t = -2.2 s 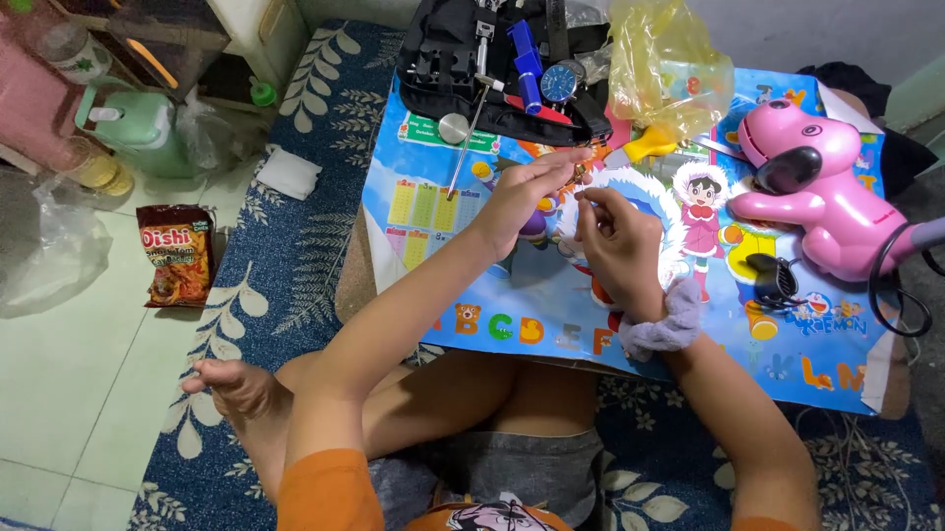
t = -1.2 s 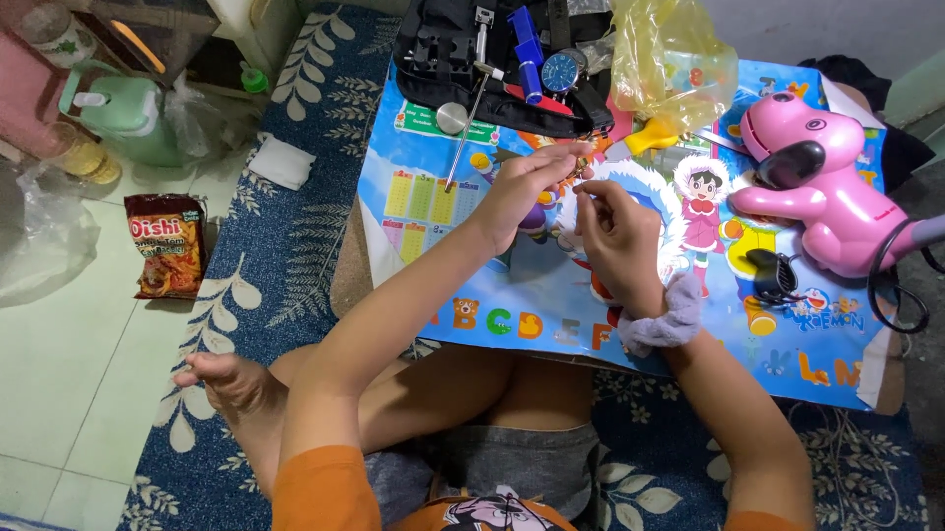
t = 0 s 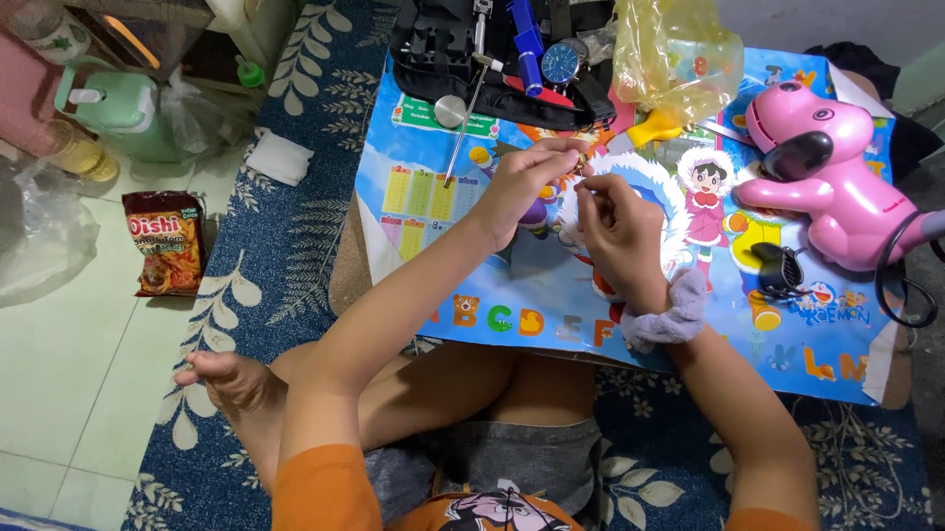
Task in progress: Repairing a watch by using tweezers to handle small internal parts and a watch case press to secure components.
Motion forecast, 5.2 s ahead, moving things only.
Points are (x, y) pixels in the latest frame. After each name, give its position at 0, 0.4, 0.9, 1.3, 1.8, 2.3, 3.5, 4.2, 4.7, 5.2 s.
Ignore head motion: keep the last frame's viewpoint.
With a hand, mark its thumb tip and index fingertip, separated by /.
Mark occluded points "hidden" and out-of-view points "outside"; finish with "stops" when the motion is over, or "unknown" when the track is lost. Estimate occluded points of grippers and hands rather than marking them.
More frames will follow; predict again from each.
small brass watch movement: (585, 162) (584, 165) (579, 169) (588, 174) (583, 165) hidden (566, 183) (550, 169) (552, 167) hidden
left hand: (589, 151)/(594, 162) (589, 151)/(592, 164) (586, 167)/(579, 175) (596, 176)/(582, 179) (585, 165)/(580, 173) (563, 150)/(560, 183) (588, 198)/(573, 195) (589, 182)/(556, 186) (592, 176)/(559, 185) (550, 154)/(571, 166)
right hand: (590, 190)/(579, 186) (590, 191)/(580, 187) (587, 192)/(576, 200) (591, 188)/(583, 194) (596, 190)/(581, 199) (599, 197)/(584, 209) (608, 185)/(634, 177) (624, 164)/(651, 165) (597, 186)/(627, 184) (659, 173)/(672, 163)

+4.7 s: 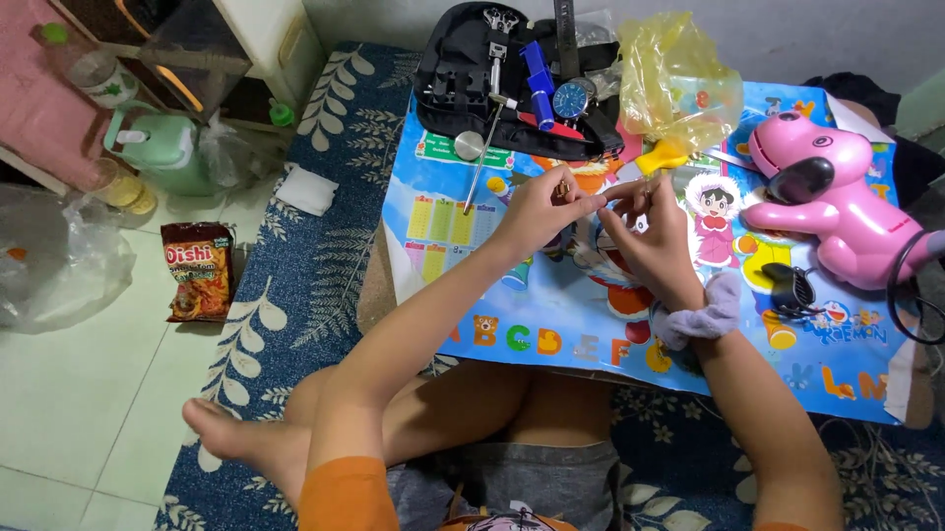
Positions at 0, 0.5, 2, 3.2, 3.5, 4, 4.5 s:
small brass watch movement: (564, 190) hidden (605, 182) stops
left hand: (601, 199)/(571, 207) (562, 179)/(581, 191) (598, 205)/(604, 173) (594, 183)/(593, 180) (599, 178)/(596, 177) stops
right hand: (607, 208)/(635, 205) (665, 197)/(676, 187) (612, 207)/(651, 206) (603, 219)/(590, 222) (602, 210)/(591, 215) stops

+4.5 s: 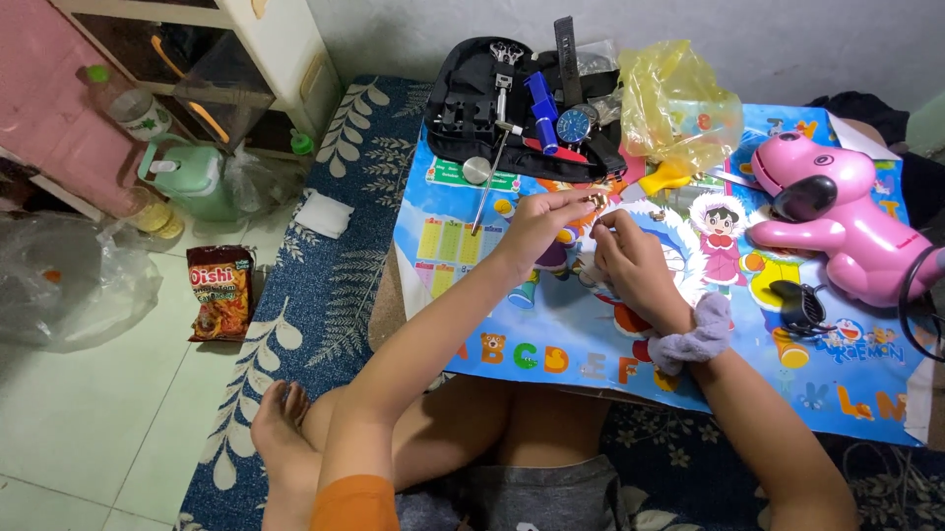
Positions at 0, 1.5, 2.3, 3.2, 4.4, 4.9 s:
left hand: (596, 201)/(596, 195) (603, 207)/(605, 214) (599, 208)/(594, 214) (599, 203)/(600, 214) (597, 198)/(593, 205) (598, 198)/(593, 201)
right hand: (602, 228)/(588, 236) (600, 220)/(598, 217) (602, 226)/(605, 188) (607, 214)/(599, 193) (622, 216)/(613, 192) (617, 216)/(602, 210)

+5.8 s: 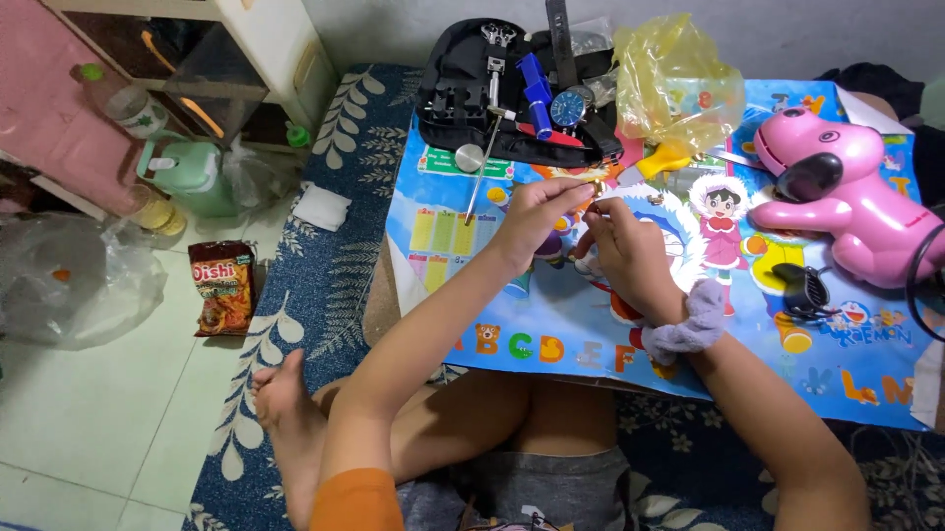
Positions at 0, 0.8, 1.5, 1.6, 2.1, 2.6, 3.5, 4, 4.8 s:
small brass watch movement: (598, 187) (598, 192) (601, 197) (603, 196) (606, 188) (614, 206) (607, 195) (624, 194) (609, 207)
left hand: (595, 184)/(593, 189) (598, 196)/(596, 194) (602, 206)/(602, 198) (604, 203)/(602, 196) (587, 185)/(588, 183) (612, 216)/(613, 210) (583, 197)/(603, 196) (525, 207)/(516, 192) (578, 240)/(593, 218)
right hand: (594, 214)/(583, 217) (603, 203)/(589, 222) (600, 214)/(600, 197) (603, 214)/(604, 199) (615, 210)/(603, 200) (618, 214)/(609, 199) (608, 200)/(613, 202) (631, 194)/(638, 194) (628, 207)/(631, 194)

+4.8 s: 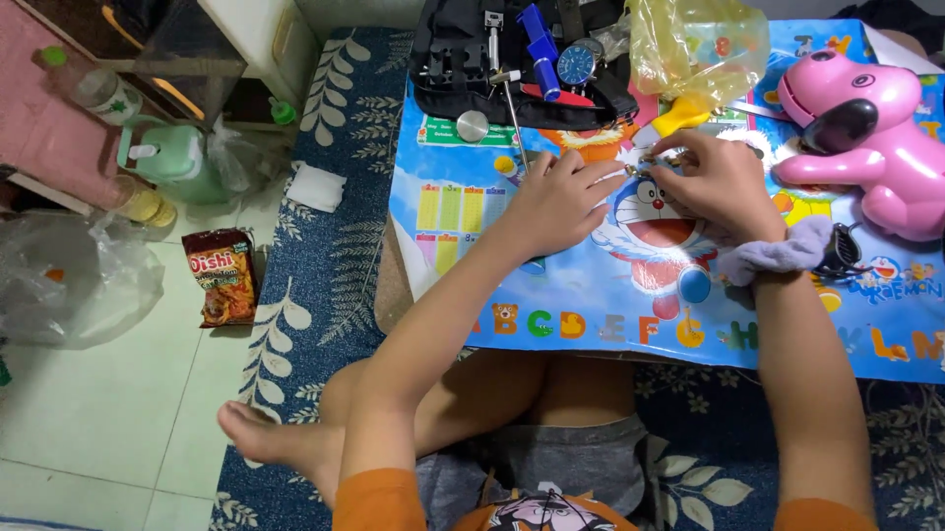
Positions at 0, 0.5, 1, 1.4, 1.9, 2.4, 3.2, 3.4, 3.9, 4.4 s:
small metal watch hammer: (518, 130) (512, 129) (512, 131) (477, 135) (467, 132) stops
left hand: (606, 206)/(620, 181) (606, 205)/(616, 168) (606, 202)/(626, 155) (584, 170)/(564, 132) (574, 166)/(553, 136) (590, 174)/(580, 146) (613, 207)/(612, 182) (614, 207)/(608, 183) (612, 205)/(608, 184) (610, 205)/(620, 165)
right hand: (658, 167)/(660, 151) (649, 189)/(650, 177) (648, 188)/(648, 176) (654, 186)/(648, 174) (655, 183)/(652, 175) (652, 180)/(652, 168) (719, 145)/(725, 137) (719, 146)/(723, 137) (714, 144)/(726, 145) (685, 147)/(686, 143)

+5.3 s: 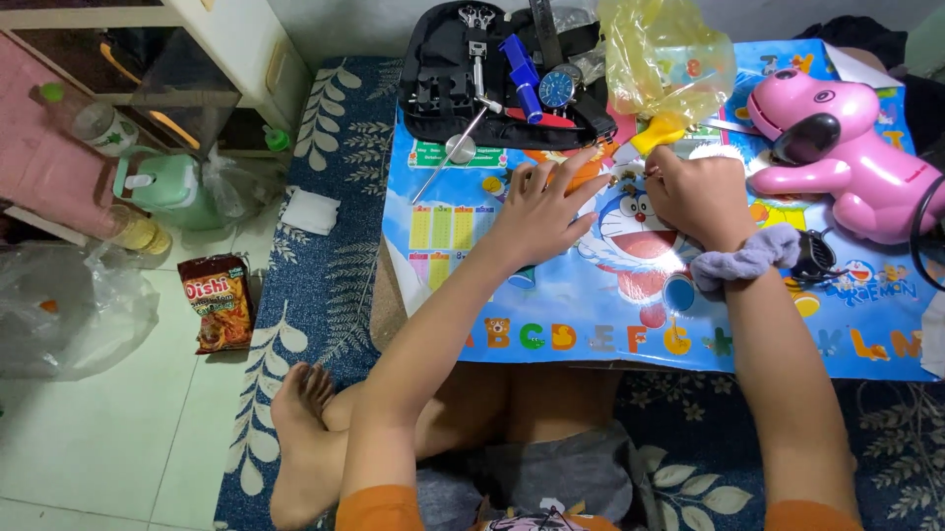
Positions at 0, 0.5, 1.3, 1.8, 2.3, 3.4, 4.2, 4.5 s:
left hand: (592, 215)/(604, 185) (594, 218)/(605, 186) (587, 189)/(589, 145) (488, 149)/(485, 130) (460, 134)/(439, 146) (594, 213)/(598, 185) (596, 191)/(599, 179) (589, 191)/(590, 175)
right hand: (662, 171)/(660, 163) (665, 170)/(660, 165) (696, 154)/(701, 130) (660, 177)/(674, 165) (651, 173)/(660, 164) (666, 161)/(662, 120) (666, 146)/(656, 156) (649, 156)/(640, 162)

